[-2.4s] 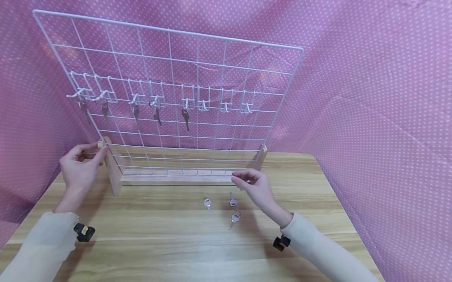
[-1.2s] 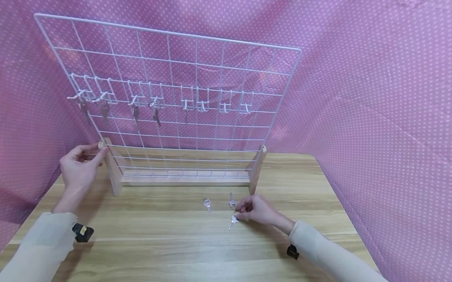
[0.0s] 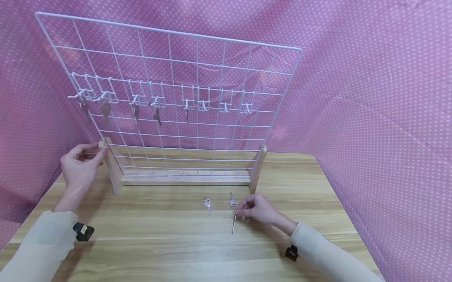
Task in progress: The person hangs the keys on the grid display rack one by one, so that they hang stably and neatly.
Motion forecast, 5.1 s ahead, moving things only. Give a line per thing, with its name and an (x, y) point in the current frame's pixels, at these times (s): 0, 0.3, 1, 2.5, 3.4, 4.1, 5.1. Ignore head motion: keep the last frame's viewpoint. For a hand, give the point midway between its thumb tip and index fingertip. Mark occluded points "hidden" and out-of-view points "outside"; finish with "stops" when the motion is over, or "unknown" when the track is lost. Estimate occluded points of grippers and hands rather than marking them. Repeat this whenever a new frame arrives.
silver key: (234, 223) (235, 211) (223, 174) (203, 124) (203, 120) stops
right hand: (235, 213) (234, 206) (223, 170) (206, 115) (208, 131) (207, 184) (201, 201)

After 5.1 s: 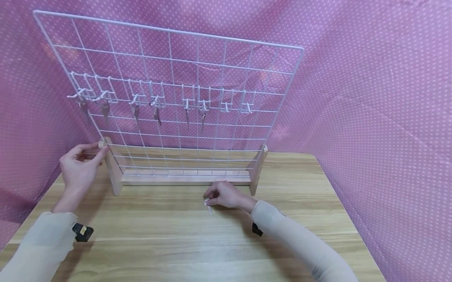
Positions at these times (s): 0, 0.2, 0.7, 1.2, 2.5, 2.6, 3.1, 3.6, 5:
silver key: (208, 205) (208, 205) (210, 211) (212, 206) (223, 150) (224, 147) (228, 126) (228, 123) (225, 119)
right hand: (202, 201) (202, 202) (205, 203) (209, 197) (222, 142) (223, 138) (228, 115) (228, 112) (237, 157)

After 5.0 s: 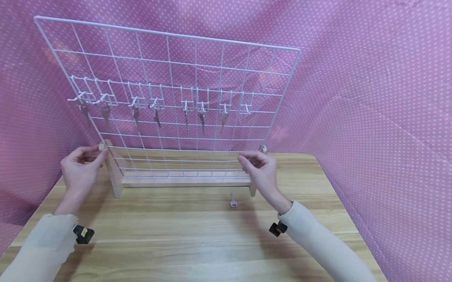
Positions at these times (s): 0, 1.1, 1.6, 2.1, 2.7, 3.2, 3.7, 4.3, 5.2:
silver key: (233, 201) (233, 203) (232, 202) (232, 201) (233, 201) (239, 181) (242, 162) (248, 139) (248, 121)
right hand: (237, 157) (231, 207) (231, 208) (230, 207) (233, 195) (238, 179) (244, 157) (247, 131) (247, 114)

